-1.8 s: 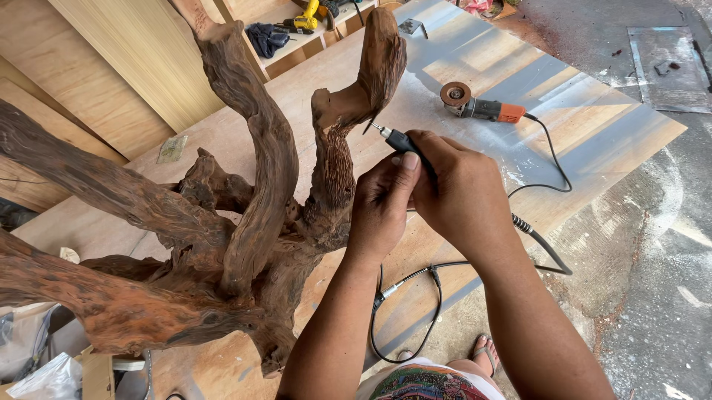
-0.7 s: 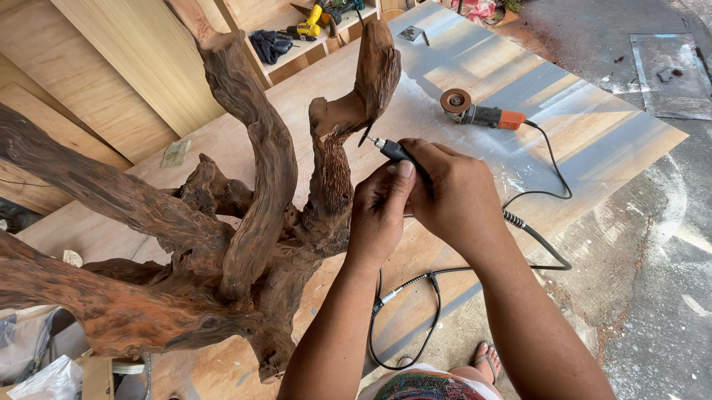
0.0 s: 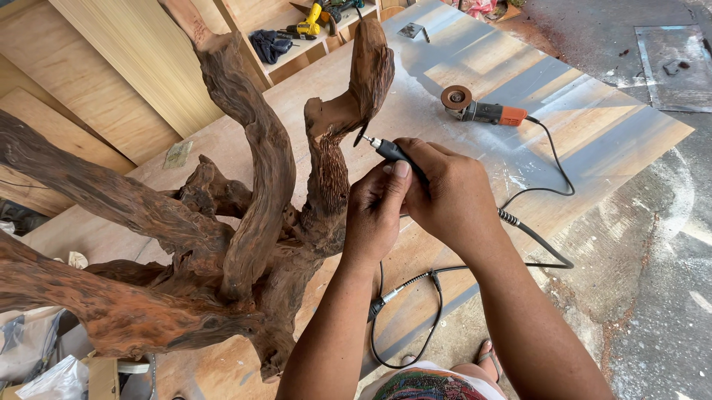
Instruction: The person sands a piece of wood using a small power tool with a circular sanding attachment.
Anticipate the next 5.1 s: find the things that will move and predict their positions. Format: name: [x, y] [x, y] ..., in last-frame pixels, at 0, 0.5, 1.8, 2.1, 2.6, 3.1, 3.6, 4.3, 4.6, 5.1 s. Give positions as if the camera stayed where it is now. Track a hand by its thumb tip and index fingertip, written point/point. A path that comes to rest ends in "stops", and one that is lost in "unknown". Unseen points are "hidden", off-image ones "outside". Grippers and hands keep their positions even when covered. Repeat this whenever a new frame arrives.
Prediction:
black rotary tool handpiece with sanding disc: [393, 152] [393, 154] [451, 163] [442, 158] [382, 165] [378, 163] [368, 162] stops
large branching driftwood root: [246, 260] [246, 260] [225, 281] [233, 284] [234, 277] stops
left hand: [399, 163]/[413, 166] [399, 167]/[413, 169] [366, 127]/[345, 109] [337, 136]/[329, 123] [391, 195]/[398, 172] [388, 180]/[399, 198] [378, 178]/[390, 197] [387, 181]/[398, 195] [388, 182]/[398, 194] [380, 181]/[390, 197]
right hand: [404, 170]/[388, 144] [403, 169]/[387, 146] [450, 177]/[441, 178] [447, 167]/[433, 169] [383, 174]/[378, 170] [383, 171]/[379, 163] [370, 172]/[367, 162] stops

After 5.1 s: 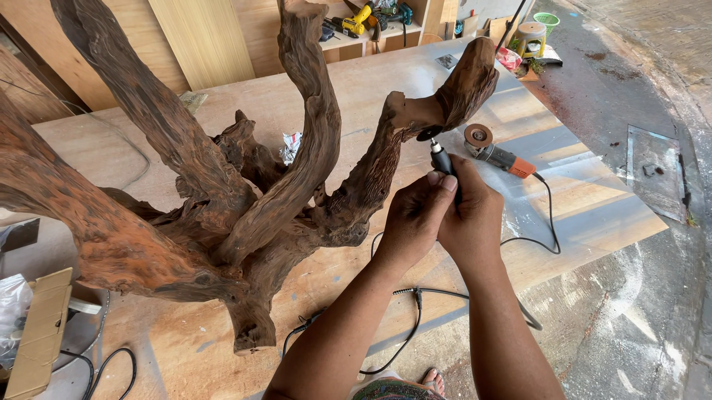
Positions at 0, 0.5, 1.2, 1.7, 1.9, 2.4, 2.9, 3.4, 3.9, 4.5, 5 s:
black rotary tool handpiece with sanding disc: [442, 162] [442, 160] [438, 159] [437, 163] [439, 163] [437, 163] [443, 159] [452, 159] [461, 154] [445, 162] [432, 158]
left hand: [450, 182]/[453, 199] [450, 178]/[453, 194] [446, 179]/[449, 195] [445, 181]/[447, 201] [446, 180]/[449, 199] [443, 180]/[447, 200] [451, 177]/[454, 196] [459, 178]/[461, 196] [466, 174]/[470, 196] [452, 183]/[456, 202] [442, 178]/[448, 191]
right hand: [439, 173]/[439, 165] [438, 171]/[440, 162] [433, 170]/[433, 162] [433, 174]/[433, 166] [433, 172]/[433, 163] [432, 172]/[432, 164] [436, 170]/[437, 161] [446, 170]/[448, 161] [457, 165]/[457, 157] [442, 173]/[441, 165] [429, 168]/[429, 160]

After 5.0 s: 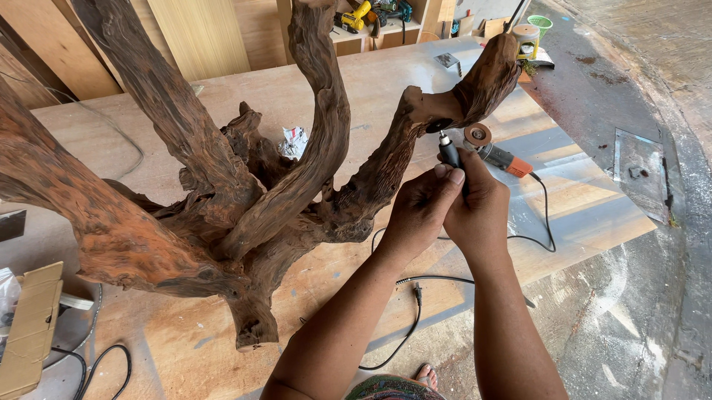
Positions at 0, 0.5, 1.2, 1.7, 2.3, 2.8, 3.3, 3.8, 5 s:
black rotary tool handpiece with sanding disc: [449, 154] [448, 154] [505, 210] [507, 218] [495, 179] [438, 156] [441, 149] [442, 148] [506, 179]
large branching driftwood root: [250, 231] [250, 231] [250, 231] [262, 223] [262, 234] [262, 234] [262, 234] [262, 234] [242, 244]
left hand: [460, 174]/[464, 187] [453, 175]/[458, 188] [411, 122]/[406, 101] [442, 126]/[438, 97] [452, 215]/[456, 193] [432, 176]/[439, 175] [442, 164]/[449, 166] [444, 163]/[452, 166] [438, 118]/[411, 99]
right hand: [445, 164]/[445, 157] [444, 166]/[443, 159] [497, 210]/[491, 202] [502, 220]/[494, 214] [497, 189]/[489, 174] [453, 172]/[445, 154] [449, 164]/[443, 148] [450, 163]/[444, 148] [504, 197]/[483, 180]

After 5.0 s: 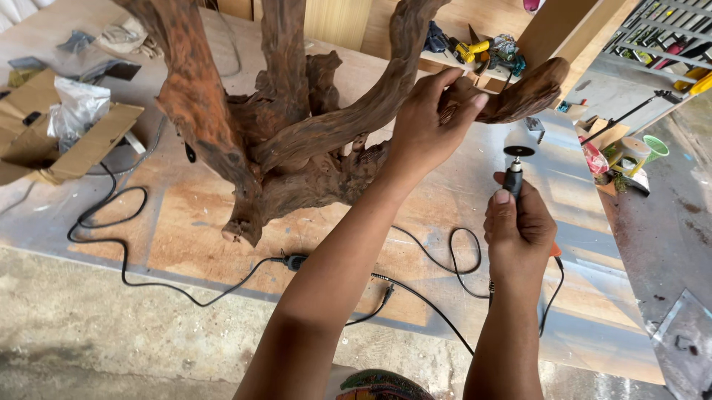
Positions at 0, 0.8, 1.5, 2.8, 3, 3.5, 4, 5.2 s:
black rotary tool handpiece with sanding disc: [513, 181] [466, 176] [448, 148] [457, 140] [459, 138] [459, 138] [462, 138] [466, 135]
left hand: [480, 99]/[468, 78] [412, 138]/[410, 116] [446, 168]/[450, 159] [455, 155]/[465, 159] [458, 154]/[466, 160] [456, 154]/[465, 158] [467, 150]/[478, 145] [469, 153]/[480, 151]
right hand: [503, 192]/[494, 177] [458, 186]/[453, 177] [441, 153]/[445, 138] [470, 154]/[466, 134] [469, 154]/[465, 133] [472, 153]/[467, 132] [475, 149]/[469, 130] [483, 143]/[478, 131]

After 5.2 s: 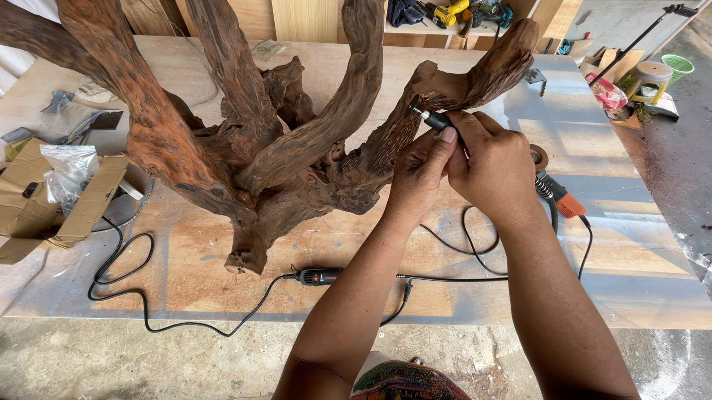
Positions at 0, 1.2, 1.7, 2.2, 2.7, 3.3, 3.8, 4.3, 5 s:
left hand: [448, 138]/[460, 133] [451, 130]/[466, 131] [450, 133]/[464, 134] [450, 131]/[465, 138] [452, 129]/[466, 137] [453, 128]/[465, 136] [453, 130]/[464, 132] [457, 134]/[457, 161] [456, 133]/[467, 149]
right hand: [455, 130]/[447, 117] [454, 125]/[447, 117] [453, 125]/[446, 117] [450, 126]/[445, 116] [452, 128]/[444, 118] [455, 127]/[445, 115] [457, 129]/[445, 115] [469, 136]/[459, 128] [467, 136]/[457, 124]

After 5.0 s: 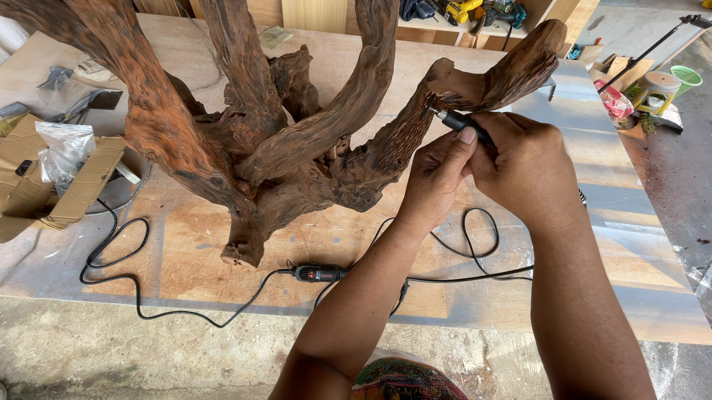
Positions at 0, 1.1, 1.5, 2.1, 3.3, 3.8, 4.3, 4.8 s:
left hand: [469, 135]/[478, 153] [473, 126]/[484, 147] [483, 131]/[497, 149] [472, 131]/[484, 150] [477, 131]/[489, 153] [472, 131]/[485, 153] [473, 134]/[485, 146] [473, 135]/[484, 142]
right hand: [480, 139]/[470, 126] [472, 122]/[471, 117] [482, 133]/[482, 122] [476, 128]/[478, 118] [480, 126]/[478, 119] [473, 127]/[472, 120] [476, 130]/[469, 122] [477, 132]/[469, 127]

